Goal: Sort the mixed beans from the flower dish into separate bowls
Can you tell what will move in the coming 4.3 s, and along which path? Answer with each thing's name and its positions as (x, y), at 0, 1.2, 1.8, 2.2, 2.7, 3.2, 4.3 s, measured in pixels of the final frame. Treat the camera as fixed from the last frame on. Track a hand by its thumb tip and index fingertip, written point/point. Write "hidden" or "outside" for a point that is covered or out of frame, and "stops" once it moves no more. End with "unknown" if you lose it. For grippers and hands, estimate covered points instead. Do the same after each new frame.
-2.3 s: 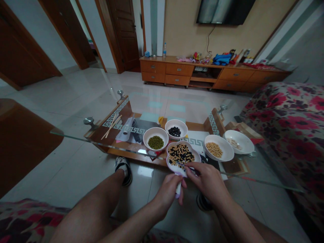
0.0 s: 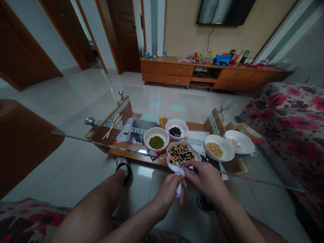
small purple-handled utensil: (188, 167) (228, 153) (200, 159) (196, 161) (196, 162) (198, 162) (208, 155)
right hand: (187, 169)/(185, 168) (226, 152)/(229, 152) (198, 158)/(197, 157) (194, 161)/(193, 161) (195, 162)/(194, 162) (197, 162)/(197, 162) (206, 155)/(206, 153)

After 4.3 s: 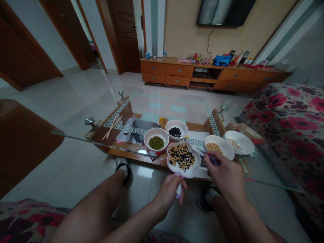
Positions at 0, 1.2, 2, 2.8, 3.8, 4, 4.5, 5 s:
small purple-handled utensil: (208, 156) (190, 164) (187, 167) (186, 160) (186, 157) (188, 164) (187, 168) (186, 168)
right hand: (206, 155)/(206, 153) (189, 164)/(186, 162) (187, 168)/(183, 166) (185, 161)/(182, 159) (183, 157)/(181, 155) (187, 165)/(185, 163) (186, 170)/(184, 169) (186, 169)/(182, 168)

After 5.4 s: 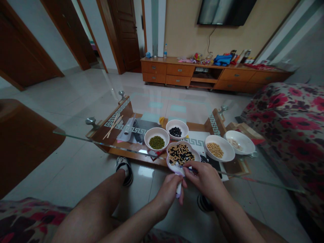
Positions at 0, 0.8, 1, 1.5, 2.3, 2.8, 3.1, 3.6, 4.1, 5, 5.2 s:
small purple-handled utensil: (187, 167) (188, 168) (189, 168) (188, 168) (187, 168) (187, 168) (187, 167) (188, 166) (181, 156) (195, 160) (194, 162)
right hand: (186, 169)/(183, 168) (188, 169)/(185, 168) (188, 169)/(184, 168) (187, 169)/(184, 169) (186, 169)/(183, 168) (185, 169)/(182, 168) (185, 169)/(182, 167) (186, 167)/(183, 166) (175, 153)/(172, 152) (192, 158)/(195, 161) (192, 161)/(195, 163)

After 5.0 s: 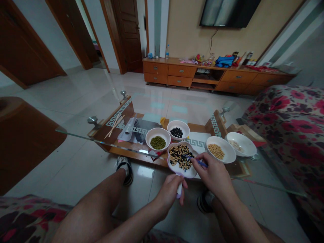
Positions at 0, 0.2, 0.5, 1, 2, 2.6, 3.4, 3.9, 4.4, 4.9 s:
small purple-handled utensil: (196, 161) (195, 163) (197, 166) (191, 167) (187, 165) (187, 163) (177, 154) (180, 154) (191, 163) (191, 167)
right hand: (193, 159)/(196, 162) (193, 162)/(196, 164) (195, 165)/(198, 167) (188, 165)/(191, 166) (186, 165)/(186, 166) (185, 162)/(186, 163) (174, 151)/(174, 154) (177, 152)/(177, 153) (188, 160)/(189, 161) (189, 164)/(191, 166)

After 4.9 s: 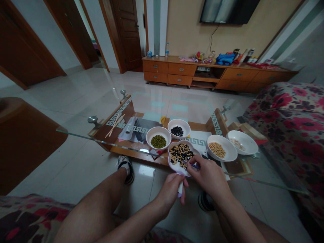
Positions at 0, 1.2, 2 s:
small purple-handled utensil: (192, 165) (192, 166) (218, 154)
right hand: (190, 163)/(192, 165) (191, 164)/(192, 165) (215, 153)/(219, 154)

